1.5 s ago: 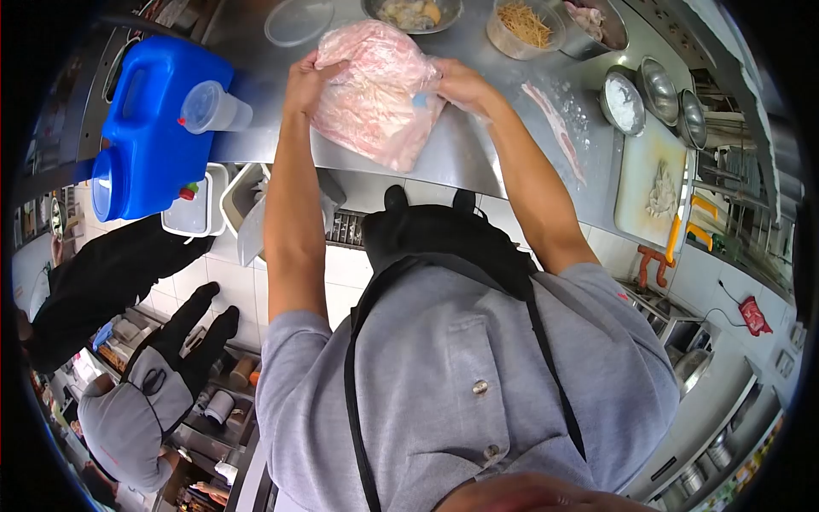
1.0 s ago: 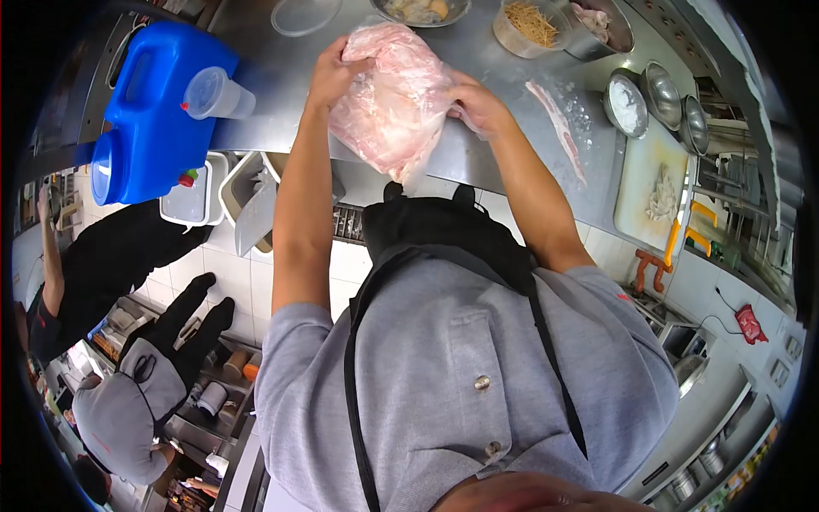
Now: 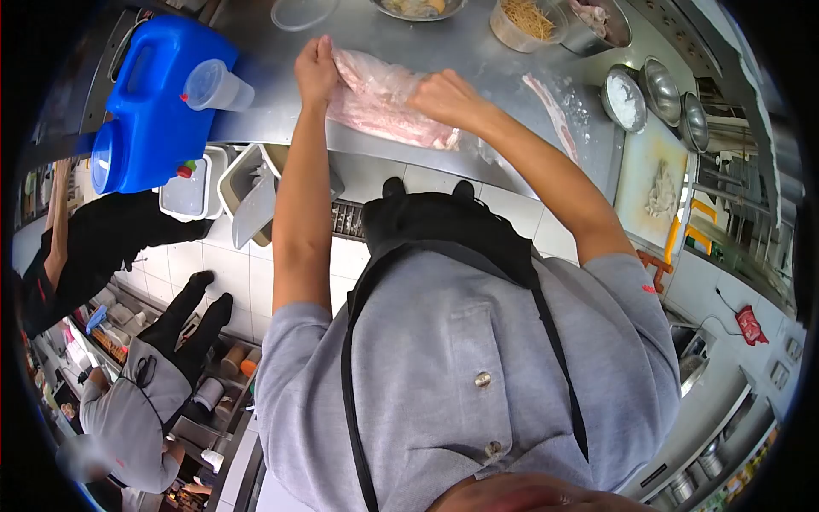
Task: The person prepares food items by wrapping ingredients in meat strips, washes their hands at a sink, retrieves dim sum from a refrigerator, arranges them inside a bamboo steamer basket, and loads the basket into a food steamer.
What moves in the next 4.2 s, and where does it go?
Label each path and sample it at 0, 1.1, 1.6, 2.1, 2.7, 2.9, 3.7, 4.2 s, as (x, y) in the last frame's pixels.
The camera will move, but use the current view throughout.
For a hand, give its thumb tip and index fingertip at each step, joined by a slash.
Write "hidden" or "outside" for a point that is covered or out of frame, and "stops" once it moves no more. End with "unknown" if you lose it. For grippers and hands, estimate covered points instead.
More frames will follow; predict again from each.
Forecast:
plastic bag of meat strips: (381, 102) (378, 92) (380, 100) (389, 103) (400, 102) (400, 103) (389, 100) (371, 87)
left hand: (332, 42)/(337, 51) (354, 103)/(345, 103) (344, 116)/(332, 114) (388, 93)/(380, 89) (389, 89)/(380, 85) (390, 87)/(381, 84) (382, 95)/(376, 93) (376, 87)/(366, 81)
right hand: (425, 108)/(424, 106) (402, 116)/(398, 109) (416, 111)/(417, 110) (425, 98)/(422, 93) (683, 65)/(669, 43) unknown

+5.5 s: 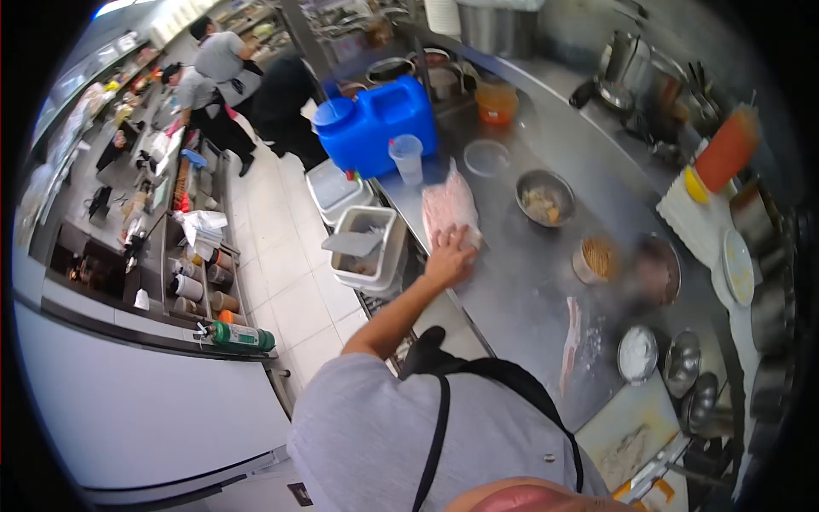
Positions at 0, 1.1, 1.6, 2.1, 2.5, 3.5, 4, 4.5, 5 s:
gray refrigerator door: hidden hidden hidden hidden hidden hidden (155, 480) (155, 480) (137, 484)
left hand: (467, 268)/(474, 251) (374, 225)/(372, 211) unknown
right hand: (646, 391)/(661, 386) outside unknown

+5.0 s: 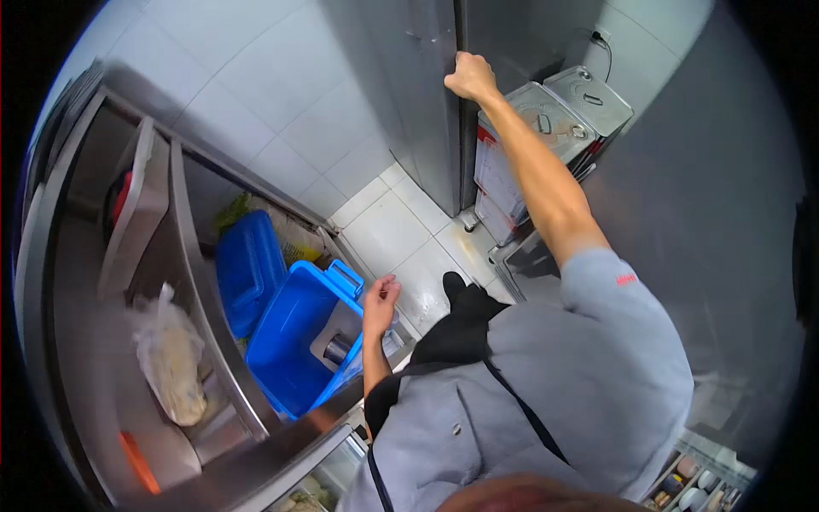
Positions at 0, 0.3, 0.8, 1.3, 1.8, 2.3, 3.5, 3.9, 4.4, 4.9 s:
gray refrigerator door: (409, 90) (329, 25) outside stops
left hand: (399, 283)/(395, 276) (406, 179)/(391, 167) (332, 201)/(326, 199) outside outside outside outside outside outside outside
right hand: (452, 77)/(456, 67) (413, 113)/(402, 109) outside outside outside outside outside outside outside outside

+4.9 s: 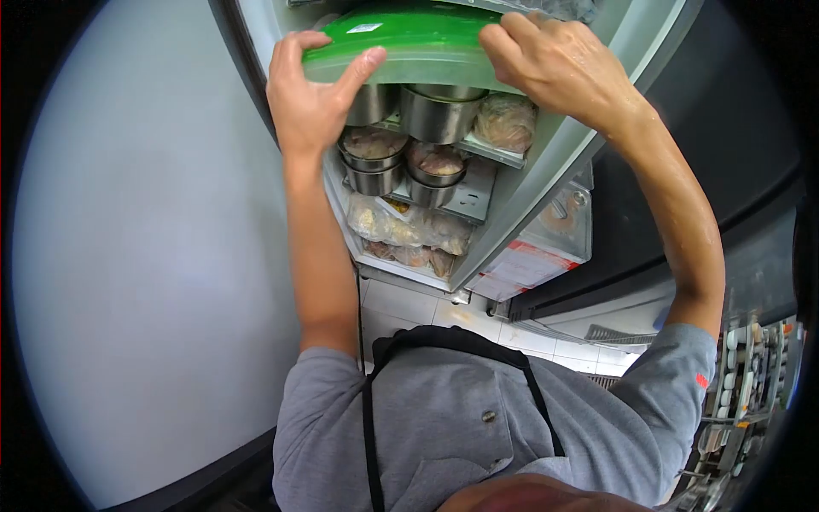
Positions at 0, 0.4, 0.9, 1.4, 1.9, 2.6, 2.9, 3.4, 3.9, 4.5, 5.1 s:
translucent plastic food container: (416, 69) (439, 64) (457, 64) (457, 79) (430, 95) (411, 96) (399, 106) (384, 106) (382, 107) (364, 112) (392, 104)
green plastic container lid: (412, 31) (435, 26) (449, 26) (447, 19) (451, 16) (452, 22) (443, 36) (462, 30) (491, 32) (506, 31) (522, 36)
left hand: (371, 50)/(319, 37) (386, 34)/(330, 38) (395, 39)/(368, 38) (367, 47)/(367, 51) (328, 63)/(325, 25) (335, 71)/(299, 28) (348, 83)/(294, 49) (364, 86)/(319, 47) (358, 76)/(329, 41) (345, 80)/(310, 39) (355, 67)/(313, 26)
right hand: (502, 59)/(509, 45) (534, 53)/(541, 47) (543, 50)/(547, 42) (539, 37)/(540, 26) (414, 67)/(379, 33) (350, 74)/(333, 63) (354, 69)/(358, 59) (358, 50)/(365, 49) (363, 41)/(368, 44) (359, 26)/(359, 34) (405, 11)/(397, 22)

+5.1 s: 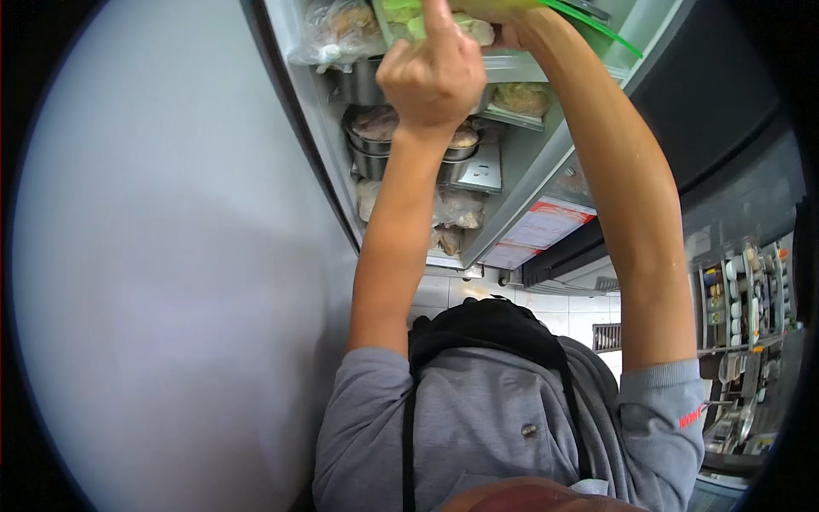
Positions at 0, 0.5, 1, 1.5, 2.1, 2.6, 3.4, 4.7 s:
gray refrigerator door: (179, 256) (179, 256) (179, 256) (179, 256) (248, 244) (287, 277) hidden hidden
translucent plastic food container: (502, 61) (498, 52) (478, 23) hidden hidden hidden hidden hidden
green plastic container lid: (569, 13) outside outside hidden hidden hidden hidden hidden
cluster of dim sum dumplings: (463, 28) (508, 55) (616, 157) (587, 180) (597, 234) (674, 288) (727, 297) (755, 293)
left hand: (448, 25)/outside (397, 36)/(355, 16) outside (438, 3)/(413, 9) (368, 464)/outside outside (729, 286)/(729, 293) (754, 296)/(755, 294)
right hand: outside (496, 14)/(478, 33) (615, 142)/(576, 133) (584, 169)/(567, 165) (596, 224)/(583, 225) (676, 284)/(669, 282) (737, 307)/(743, 299) (756, 295)/(755, 293)

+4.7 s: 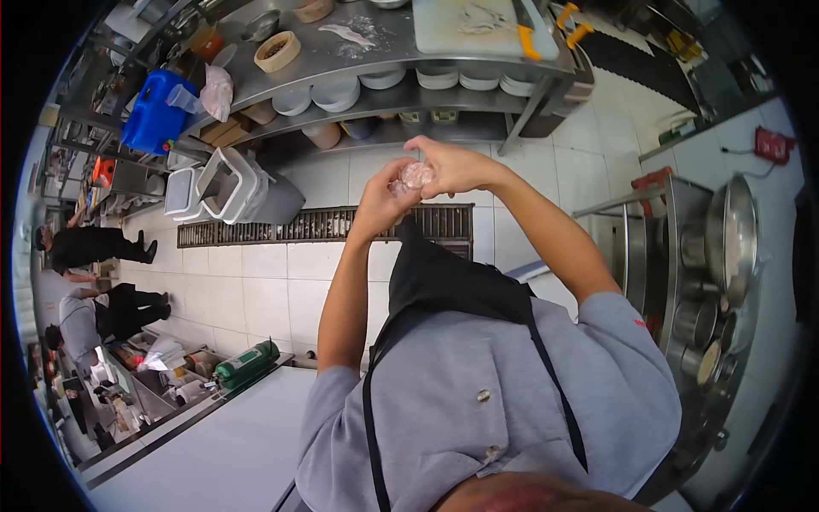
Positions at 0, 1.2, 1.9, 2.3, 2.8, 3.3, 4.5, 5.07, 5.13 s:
bamboo steamer basket: (276, 51) (276, 51) (276, 51) (276, 51) (276, 51) (276, 51) (620, 111) (681, 101) (685, 98)
perforated round steamer liner: (275, 49) (275, 49) (275, 49) (275, 49) (275, 49) (275, 49) (614, 118) (676, 105) (680, 101)
cluster of dim sum dumplings: (411, 178) (275, 34) (268, 43) (255, 41) (258, 36) (269, 43) (619, 112) (680, 101) (683, 98)
left hand: (423, 194)/(415, 161) (272, 43)/(265, 48) (268, 47)/(262, 49) (247, 24)/(256, 35) (254, 41)/(258, 37) (271, 52)/(265, 47) outside (660, 13)/(662, 11) (665, 14)/(666, 12)
right hand: (425, 200)/(411, 157) (288, 27)/(284, 25) (275, 43)/(266, 38) (258, 43)/(253, 37) (267, 34)/(265, 33) (280, 38)/(278, 33) (640, 127)/(637, 136) (691, 114)/(688, 120) (694, 111)/(691, 117)

